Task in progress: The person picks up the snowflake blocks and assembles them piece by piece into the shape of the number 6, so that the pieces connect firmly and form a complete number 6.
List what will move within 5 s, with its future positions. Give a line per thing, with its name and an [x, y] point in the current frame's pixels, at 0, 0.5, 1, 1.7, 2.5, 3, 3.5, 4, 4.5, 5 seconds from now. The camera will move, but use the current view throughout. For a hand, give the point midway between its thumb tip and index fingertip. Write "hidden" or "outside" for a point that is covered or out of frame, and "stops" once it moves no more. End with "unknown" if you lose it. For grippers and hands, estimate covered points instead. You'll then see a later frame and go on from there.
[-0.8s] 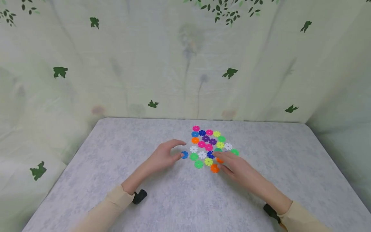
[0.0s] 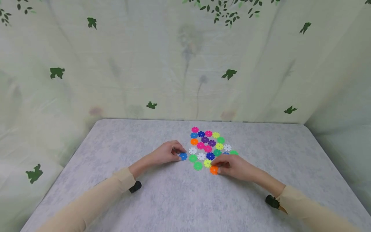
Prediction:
blue snowflake block: [183, 156] [183, 157] [184, 157] [181, 156] [184, 161] [188, 162] [193, 165] [201, 171] [200, 171] [202, 176]
orange snowflake block: [214, 170] [214, 170] [216, 171] [221, 171] [223, 167] [220, 166] [217, 169] [214, 171] [210, 171] [208, 174]
left hand: [179, 156] [179, 157] [179, 157] [176, 156] [180, 160] [183, 159] [190, 161] [196, 167] [196, 167] [197, 171]
right hand: [209, 168] [208, 171] [210, 172] [216, 171] [217, 166] [215, 164] [211, 166] [209, 169] [207, 172] [205, 175]

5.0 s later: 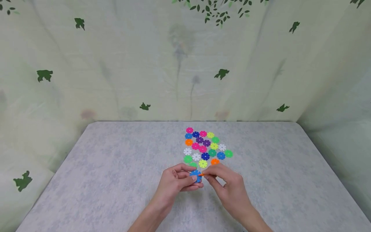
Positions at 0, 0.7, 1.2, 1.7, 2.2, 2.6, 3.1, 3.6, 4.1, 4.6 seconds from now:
blue snowflake block: [196, 177] [187, 177] [186, 176] [186, 176] [185, 175] [186, 175] [188, 177] [189, 179] [192, 184] [193, 184]
orange snowflake block: [202, 175] [194, 172] [191, 169] [191, 168] [190, 167] [190, 167] [192, 170] [194, 172] [197, 177] [199, 179]
yellow snowflake block: [203, 164] [203, 164] [203, 164] [203, 164] [204, 165] [208, 167] [211, 172] [210, 170] [206, 172] [204, 174]
left hand: [191, 172] [186, 174] [184, 172] [184, 170] [182, 170] [183, 169] [185, 171] [187, 175] [191, 180] [192, 180]
right hand: [199, 176] [200, 173] [199, 163] [197, 162] [198, 166] [201, 166] [205, 169] [204, 166] [200, 170] [198, 171]

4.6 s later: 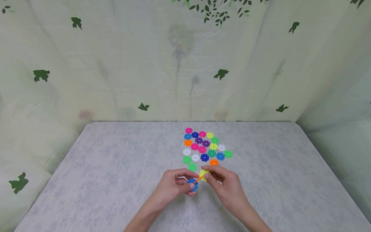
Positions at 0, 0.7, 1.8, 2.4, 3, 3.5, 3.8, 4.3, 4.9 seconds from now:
blue snowflake block: [192, 185] [192, 195] [182, 189] [183, 188] [184, 188] [187, 190] [188, 192] [190, 195] [189, 199]
orange snowflake block: [198, 180] [195, 186] [183, 180] [183, 179] [184, 179] [187, 181] [189, 183] [191, 185] [191, 189]
yellow snowflake block: [203, 175] [198, 179] [185, 171] [184, 171] [184, 171] [187, 173] [190, 175] [192, 177] [194, 181]
light green snowflake block: [192, 167] [192, 167] [192, 167] [192, 168] [196, 169] [203, 168] [205, 170] [203, 173] [199, 177]
left hand: [191, 181] [192, 177] [179, 168] [178, 168] [178, 169] [181, 170] [184, 171] [186, 173] [188, 176]
right hand: [197, 172] [193, 178] [189, 165] [187, 168] [191, 169] [197, 166] [200, 168] [199, 171] [196, 175]

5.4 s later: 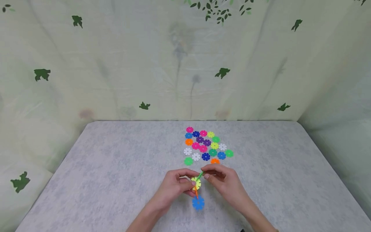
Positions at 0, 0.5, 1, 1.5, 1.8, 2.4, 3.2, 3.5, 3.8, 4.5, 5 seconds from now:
blue snowflake block: [198, 203] [196, 198] [197, 199] [197, 200] [197, 198] [198, 199] [196, 202] [195, 206] [194, 207] [195, 207] [202, 214]
orange snowflake block: [197, 193] [194, 189] [194, 190] [195, 190] [195, 189] [195, 190] [195, 192] [194, 195] [194, 196] [194, 197] [200, 203]
yellow snowflake block: [195, 183] [193, 180] [194, 181] [194, 181] [194, 180] [194, 181] [195, 183] [197, 186] [196, 187] [197, 188] [198, 193]
light green snowflake block: [199, 176] [196, 172] [198, 174] [198, 174] [197, 173] [198, 173] [199, 175] [201, 180] [201, 183] [203, 182] [203, 186]
orange snowflake block: [215, 162] [215, 162] [215, 162] [215, 162] [216, 162] [218, 168] [213, 172] [211, 175] [210, 179] [209, 179] [207, 180]
right hand: [197, 173] [208, 163] [209, 162] [209, 163] [209, 163] [213, 167] [208, 168] [205, 171] [203, 175] stops

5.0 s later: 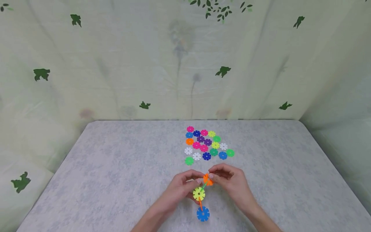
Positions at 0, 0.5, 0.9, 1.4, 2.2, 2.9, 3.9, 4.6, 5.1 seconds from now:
blue snowflake block: [203, 214] [202, 216] [201, 210] [200, 209] [198, 208] [201, 211] [202, 219] [208, 220] [211, 214]
orange snowflake block: [201, 204] [199, 207] [198, 202] [196, 201] [195, 200] [197, 203] [197, 209] [203, 211] [205, 206]
yellow snowflake block: [199, 193] [195, 196] [193, 193] [190, 192] [190, 191] [192, 194] [193, 198] [197, 202] [198, 198]
light green snowflake block: [204, 186] [199, 187] [194, 184] [192, 183] [191, 181] [193, 184] [195, 188] stops
orange snowflake block: [208, 180] [200, 180] [196, 176] [193, 176] [192, 174] [195, 176] [197, 180] stops
light green snowflake block: [189, 160] [189, 160] [189, 160] [188, 160] [191, 162] [206, 170] [204, 175] [203, 176] [200, 173]
left hand: [199, 178] [194, 179] [190, 174] [188, 173] [186, 172] [189, 173] [192, 177] stops
right hand: [203, 173] [202, 172] [196, 164] [184, 159] [185, 162] [201, 168] [201, 174] [199, 175] [213, 166]

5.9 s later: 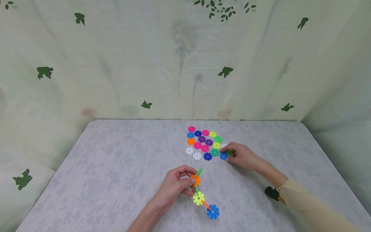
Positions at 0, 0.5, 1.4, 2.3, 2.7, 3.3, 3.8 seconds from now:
blue snowflake block: [213, 212] [213, 211] [212, 216] [210, 220] [216, 217] [218, 211] [220, 208]
orange snowflake block: [206, 206] [206, 205] [205, 209] [205, 213] [210, 211] [211, 209] [214, 207]
yellow snowflake block: [199, 198] [198, 198] [199, 200] [198, 205] [202, 204] [203, 206] [206, 205]
light green snowflake block: [197, 189] [196, 189] [198, 191] [197, 194] [200, 195] [198, 199] [201, 199]
orange snowflake block: [196, 180] [195, 180] [197, 182] [198, 185] [199, 186] [194, 191] [195, 192]
light green snowflake block: [199, 173] [198, 173] [201, 174] [203, 180] [203, 179] [196, 183] [196, 183]
blue snowflake block: [224, 156] [225, 158] [216, 170] [209, 174] [207, 173] [198, 174] [197, 175]
left hand: [191, 175] [191, 175] [193, 176] [195, 182] [195, 178] [193, 174] [192, 175]
right hand: [218, 156] [220, 158] [211, 166] [204, 170] [202, 170] [197, 172] [218, 155]

